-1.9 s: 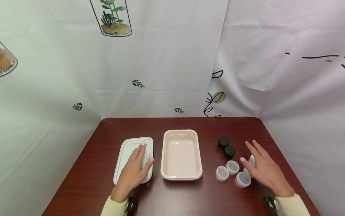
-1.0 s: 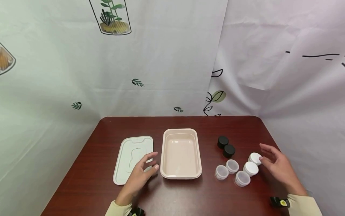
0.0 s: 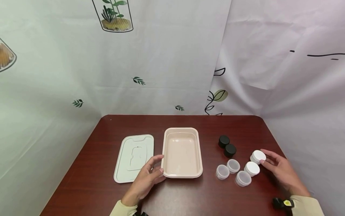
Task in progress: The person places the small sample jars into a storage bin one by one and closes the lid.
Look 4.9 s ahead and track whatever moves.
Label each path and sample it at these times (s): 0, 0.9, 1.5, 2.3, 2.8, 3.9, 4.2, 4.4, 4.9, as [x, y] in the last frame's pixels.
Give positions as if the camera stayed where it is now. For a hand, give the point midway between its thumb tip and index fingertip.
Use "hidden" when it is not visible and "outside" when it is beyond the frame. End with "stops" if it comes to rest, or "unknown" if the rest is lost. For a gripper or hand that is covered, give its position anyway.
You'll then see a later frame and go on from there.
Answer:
small white jar: [258, 157] [217, 132] [181, 138] [173, 144] stops
right hand: [259, 157] [218, 132] [179, 138] [171, 146] [171, 143] [240, 147] [257, 158] [256, 166] [254, 169]

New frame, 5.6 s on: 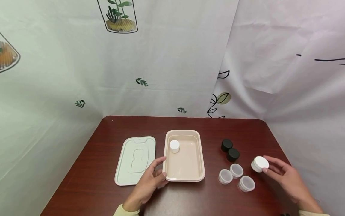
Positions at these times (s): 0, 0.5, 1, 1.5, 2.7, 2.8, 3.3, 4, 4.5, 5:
small white jar: [260, 164] [227, 138] [192, 140] [177, 152] [174, 154] stops
small translucent jar: [247, 184] [247, 184] [247, 184] [247, 184] [247, 184] [247, 184] [247, 184] [246, 184] [246, 184] [249, 170]
right hand: [262, 164] [229, 137] [191, 139] [175, 152] [176, 149] [180, 147] [231, 148] [247, 179] [246, 182] [249, 168]

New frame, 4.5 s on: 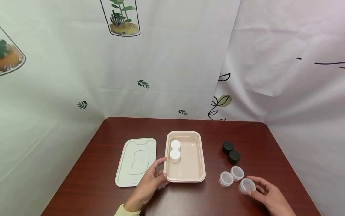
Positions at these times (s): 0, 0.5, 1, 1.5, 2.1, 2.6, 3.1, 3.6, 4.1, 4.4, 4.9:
small translucent jar: [247, 187] [250, 172] [214, 157] [187, 156] [176, 161] [173, 163] stops
right hand: [247, 185] [250, 170] [214, 156] [184, 158] [173, 162] [170, 165] [172, 168] [172, 166] [179, 157] [187, 152] [208, 153]

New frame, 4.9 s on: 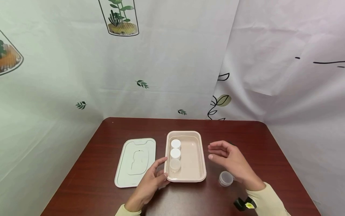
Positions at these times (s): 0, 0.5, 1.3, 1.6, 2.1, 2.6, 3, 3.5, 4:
small translucent jar: [236, 173] [236, 173] [236, 172] [235, 172] [236, 173] [237, 172] [238, 167] [224, 155] [206, 151]
right hand: [208, 152] [233, 163] [236, 172] [235, 174] [235, 174] [237, 172] [239, 165] [225, 155] [204, 153]

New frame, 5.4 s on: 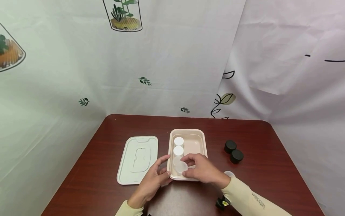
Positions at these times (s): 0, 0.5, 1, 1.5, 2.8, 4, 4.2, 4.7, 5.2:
small translucent jar: [229, 175] [229, 175] [229, 175] [229, 175] [229, 175] [229, 179] [229, 179] [228, 175] [224, 160]
right hand: [179, 171] [177, 171] [175, 173] [174, 173] [199, 151] [225, 175] [226, 178] [225, 174] [222, 158]

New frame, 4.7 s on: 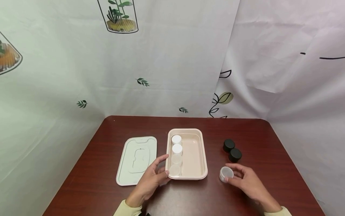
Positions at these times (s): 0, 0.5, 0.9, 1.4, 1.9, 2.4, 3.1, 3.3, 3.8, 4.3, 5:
small translucent jar: [226, 175] [222, 160] [213, 146] [201, 136] [190, 135] [185, 138] [185, 141] stops
right hand: [224, 174] [220, 158] [211, 145] [198, 135] [187, 134] [182, 137] [183, 140] [183, 143] [183, 143] [184, 139] [199, 130]

